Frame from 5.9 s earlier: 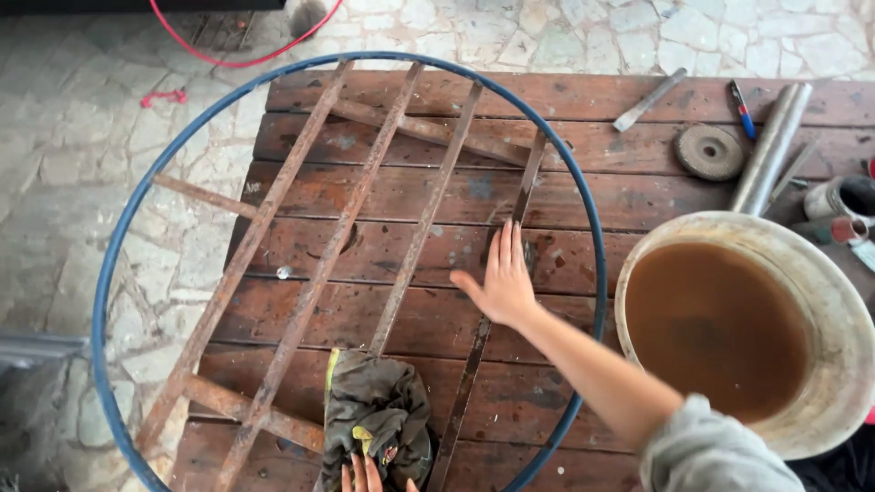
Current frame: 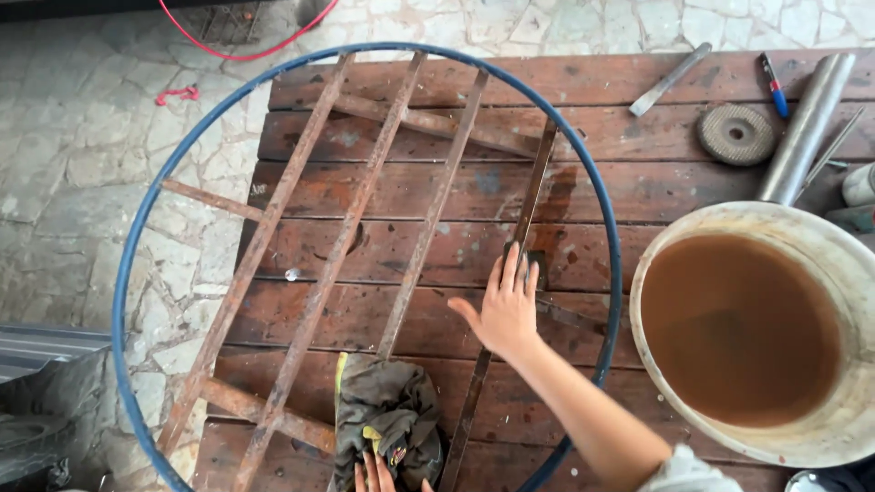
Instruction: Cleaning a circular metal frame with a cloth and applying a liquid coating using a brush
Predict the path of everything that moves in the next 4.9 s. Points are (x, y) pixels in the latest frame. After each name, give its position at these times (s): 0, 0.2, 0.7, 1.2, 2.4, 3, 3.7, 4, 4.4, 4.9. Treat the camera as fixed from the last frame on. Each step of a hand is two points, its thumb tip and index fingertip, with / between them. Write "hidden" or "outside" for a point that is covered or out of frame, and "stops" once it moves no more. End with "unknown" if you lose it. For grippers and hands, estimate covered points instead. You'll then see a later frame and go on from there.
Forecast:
dark sandpaper piece: (522, 268) (527, 219) (518, 266) (525, 249) (539, 186) (545, 161) (544, 182) (540, 168) (606, 217) (734, 312)
right hand: (449, 301)/(500, 256) (460, 238)/(515, 201) (445, 301)/(496, 253) (450, 278)/(502, 229) (466, 209)/(517, 171) (480, 173)/(532, 143) (476, 195)/(525, 158) (477, 185)/(520, 151) (521, 276)/(508, 229) (830, 298)/(779, 266)

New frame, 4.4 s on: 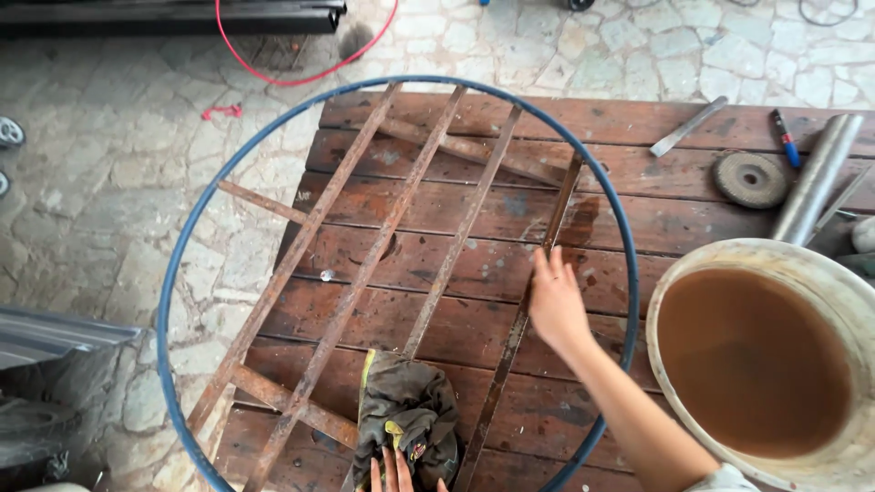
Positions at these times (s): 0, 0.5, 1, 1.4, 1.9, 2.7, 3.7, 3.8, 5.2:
dark sandpaper piece: (634, 244) (754, 335) (768, 365) (769, 376) (721, 260) (567, 218) (553, 247) (551, 249) (566, 206)
left hand: (438, 474)/(397, 445) (436, 472)/(397, 444) outside/(395, 463) outside/(396, 465) (441, 485)/(401, 456) stops
right hand: (550, 293)/(541, 249) (843, 324)/(796, 294) (762, 385)/(771, 338) (766, 364)/(778, 393) (729, 254)/(735, 251) (528, 244)/(551, 200) (528, 303)/(536, 235) (527, 331)/(527, 254) (528, 239)/(553, 189)

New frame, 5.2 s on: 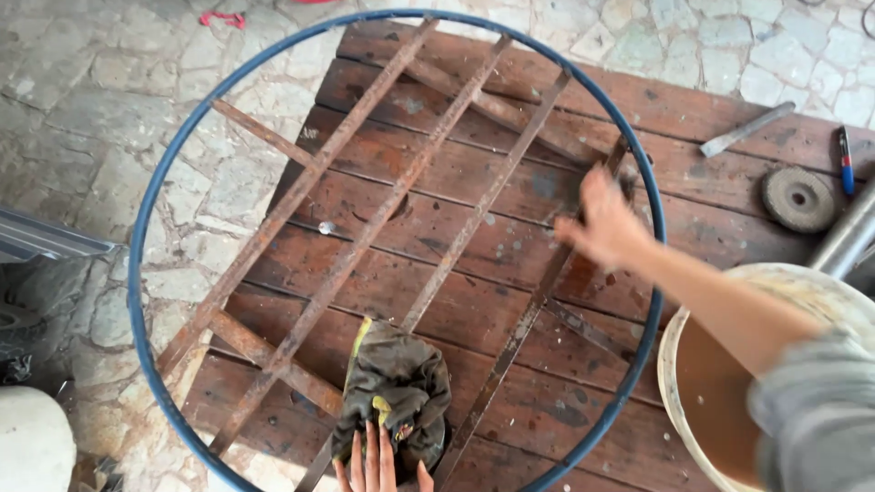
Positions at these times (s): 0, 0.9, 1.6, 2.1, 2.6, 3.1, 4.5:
dark sandpaper piece: (603, 191) (569, 247) (522, 333) (517, 344) (511, 356) (505, 367) (544, 306)
left hand: (421, 460)/(380, 426) (420, 463)/(381, 429) (418, 470)/(380, 434) (415, 481)/(380, 446) (405, 485)/(379, 451) (399, 487)/(378, 454) (409, 478)/(380, 443)
right hand: (554, 221)/(590, 170) (528, 288)/(551, 226) (477, 391)/(520, 318) (458, 451)/(463, 359) (480, 458)/(476, 373) (490, 435)/(496, 349) (487, 335)/(545, 280)

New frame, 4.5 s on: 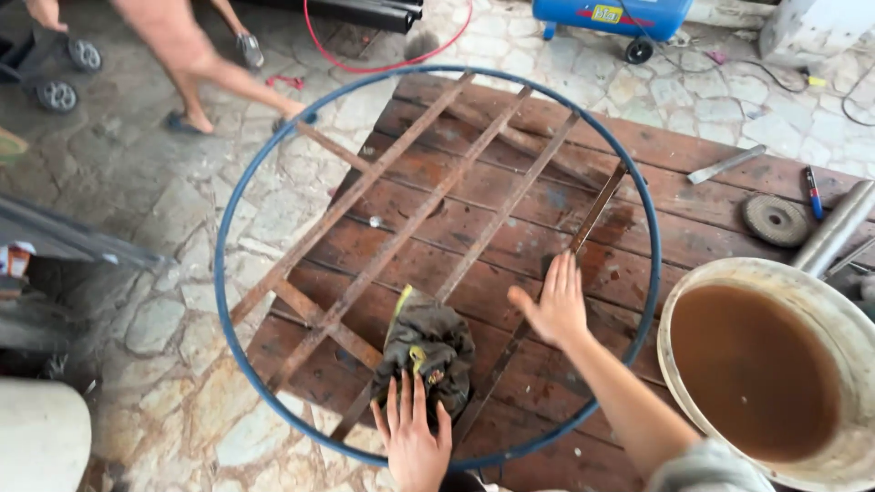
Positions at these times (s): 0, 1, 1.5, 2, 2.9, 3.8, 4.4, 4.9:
dark sandpaper piece: (558, 272) (593, 296) (606, 304) (571, 294) (570, 305) (570, 272) (563, 279) (550, 269)
right hand: (511, 291)/(558, 255) (541, 298)/(599, 276) (558, 306)/(619, 287) (521, 293)/(581, 272) (512, 312)/(566, 287) (521, 285)/(568, 252) (520, 314)/(552, 267) (514, 307)/(540, 248)

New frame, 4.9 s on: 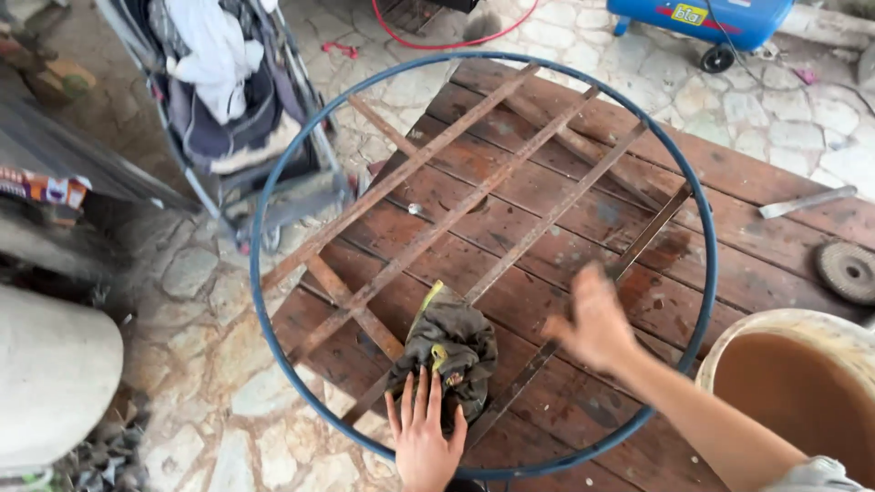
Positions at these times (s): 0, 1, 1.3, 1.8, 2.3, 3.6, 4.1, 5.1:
dark sandpaper piece: (591, 288) (594, 265) (610, 253) (659, 221) (670, 212) (660, 213) (653, 211) (680, 204)
left hand: (461, 408)/(437, 373) (459, 406)/(435, 371) (461, 404)/(438, 370) (460, 405)/(437, 371) (462, 404)/(439, 370) (433, 400)/(426, 390) (454, 412)/(425, 384) (454, 413)/(426, 382)
right hand: (546, 321)/(583, 265) (566, 317)/(577, 260) (577, 301)/(591, 247) (611, 234)/(654, 208) (623, 226)/(663, 200) (617, 248)/(644, 205) (610, 239)/(639, 199) (630, 219)/(666, 192)

